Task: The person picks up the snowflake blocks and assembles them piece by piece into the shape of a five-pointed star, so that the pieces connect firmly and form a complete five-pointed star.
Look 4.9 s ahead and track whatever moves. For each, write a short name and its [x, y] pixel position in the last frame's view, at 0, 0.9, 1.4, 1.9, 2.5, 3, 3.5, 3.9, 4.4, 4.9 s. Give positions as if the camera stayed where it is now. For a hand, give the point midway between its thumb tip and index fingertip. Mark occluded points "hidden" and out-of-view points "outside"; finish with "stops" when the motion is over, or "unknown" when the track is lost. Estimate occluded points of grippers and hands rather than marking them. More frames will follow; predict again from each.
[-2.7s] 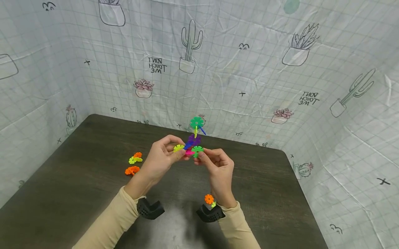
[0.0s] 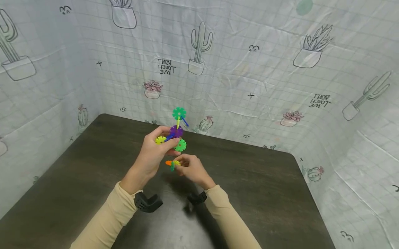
multicolored snowflake block assembly with purple center: [176, 132] [184, 133] [189, 135] [187, 133] [186, 136] [189, 139] stops
orange, yellow and green snowflake block cluster: [173, 165] [207, 154] [214, 157] [214, 156] [218, 154] [217, 156] stops
left hand: [186, 136] [195, 138] [199, 140] [198, 138] [200, 140] [204, 144] stops
right hand: [180, 164] [217, 153] [218, 152] [224, 157] [226, 155] [225, 156] [225, 156] [226, 157] [224, 157] [222, 157]

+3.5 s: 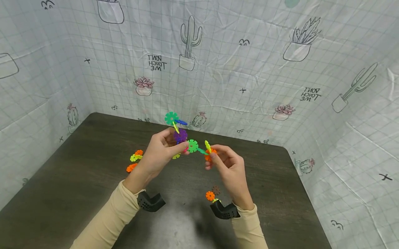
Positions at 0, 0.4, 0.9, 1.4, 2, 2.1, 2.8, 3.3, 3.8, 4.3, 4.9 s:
multicolored snowflake block assembly with purple center: [180, 136] [180, 136] [181, 137] [181, 137] [181, 139] [181, 139] [179, 141] [178, 143] [181, 137] [194, 125] [193, 123]
orange, yellow and green snowflake block cluster: [208, 151] [209, 152] [208, 151] [207, 152] [207, 154] [207, 154] [204, 156] [203, 157] [200, 158] [206, 148] [198, 149]
left hand: [195, 141] [195, 141] [196, 142] [195, 142] [195, 145] [196, 145] [194, 147] [194, 149] [196, 140] [197, 142] [199, 148]
right hand: [216, 151] [217, 152] [216, 152] [214, 152] [213, 154] [213, 154] [211, 156] [209, 157] [209, 158] [214, 152] [207, 154]

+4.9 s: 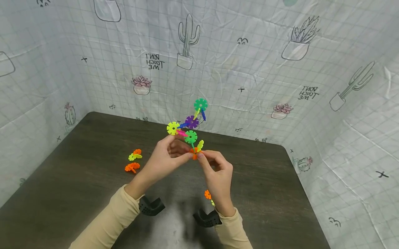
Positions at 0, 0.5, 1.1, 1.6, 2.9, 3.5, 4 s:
multicolored snowflake block assembly with purple center: [191, 123] [187, 123] [191, 122] [199, 126] [204, 131] [201, 132] [201, 133]
orange, yellow and green snowflake block cluster: [196, 149] [187, 150] [185, 147] [188, 150] [188, 151] stops
single orange snowflake block: [208, 194] [208, 194] [208, 192] [205, 146] [201, 149] stops
left hand: [198, 148] [191, 145] [188, 141] [192, 144] [195, 149] [193, 153] [193, 155]
right hand: [205, 154] [206, 178] [214, 190] [216, 147] [212, 148] stops

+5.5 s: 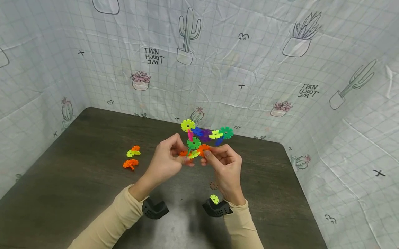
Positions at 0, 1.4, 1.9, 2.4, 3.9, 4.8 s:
multicolored snowflake block assembly with purple center: [204, 136] [175, 119] [172, 112] [173, 111] [183, 114] [189, 116]
orange, yellow and green snowflake block cluster: [189, 154] [155, 139] [155, 135] [163, 141] [171, 145] [176, 147]
single orange snowflake block: [204, 150] [175, 135] [175, 129] [178, 131] [186, 136] [192, 137]
all-orange snowflake block cluster: [130, 164] [130, 164] hidden hidden [207, 143] [208, 141]
left hand: [194, 155] [178, 130] [176, 125] [180, 123] [188, 127] [193, 131]
right hand: [214, 152] [193, 139] unknown

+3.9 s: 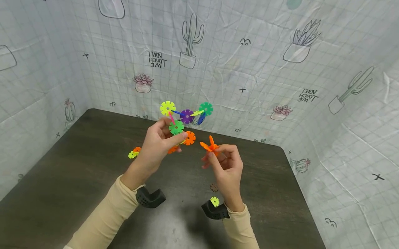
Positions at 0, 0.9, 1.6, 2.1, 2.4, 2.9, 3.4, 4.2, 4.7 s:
multicolored snowflake block assembly with purple center: [186, 117] [192, 120] [192, 123] [192, 124] [193, 125] [194, 126] [200, 126] [206, 129] [202, 127]
orange, yellow and green snowflake block cluster: [175, 147] [179, 150] [178, 153] [177, 156] [177, 156] [178, 156] [176, 144] [177, 135] [173, 129]
single orange snowflake block: [190, 138] [195, 140] [194, 144] [193, 145] [194, 146] [194, 147] [196, 144] [192, 141] [187, 138]
all-orange snowflake block cluster: [211, 147] [212, 144] [209, 150] [208, 151] [209, 151] [209, 150] [212, 150] [201, 156] [193, 153]
left hand: [192, 130] [196, 134] [195, 137] [195, 138] [197, 138] [196, 141] [201, 138] [196, 135] [191, 129]
right hand: [219, 151] [218, 146] [216, 150] [215, 152] [215, 152] [215, 151] [216, 151] [209, 160] [217, 201]

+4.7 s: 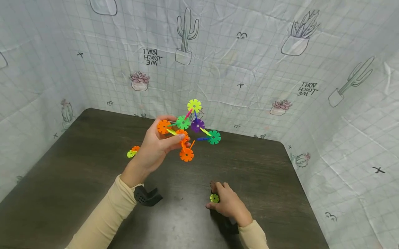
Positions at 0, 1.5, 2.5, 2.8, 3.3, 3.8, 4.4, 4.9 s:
multicolored snowflake block assembly with purple center: [198, 125] [213, 130] [212, 125] [213, 125] [216, 122] [214, 124] [213, 126] [214, 128]
orange, yellow and green snowflake block cluster: [168, 128] [182, 127] [182, 125] [183, 124] [186, 121] [184, 122] [185, 126] [188, 127]
single orange snowflake block: [183, 136] [193, 140] [191, 137] [193, 135] [195, 134] [193, 135] [194, 138] [195, 141]
all-orange snowflake block cluster: [187, 152] [190, 157] [192, 155] [194, 149] [194, 147] [193, 148] [193, 150] [193, 152]
single yellow snowflake block: [214, 199] [210, 149] [209, 145] [210, 145] [210, 143] [208, 145] [207, 148] [206, 149]
left hand: [187, 127] [201, 130] [206, 142] [205, 144] [206, 145] [203, 148] [203, 152] [203, 152]
right hand: [216, 199] [217, 150] [215, 146] [215, 146] [215, 145] [213, 148] [213, 152] [212, 153]

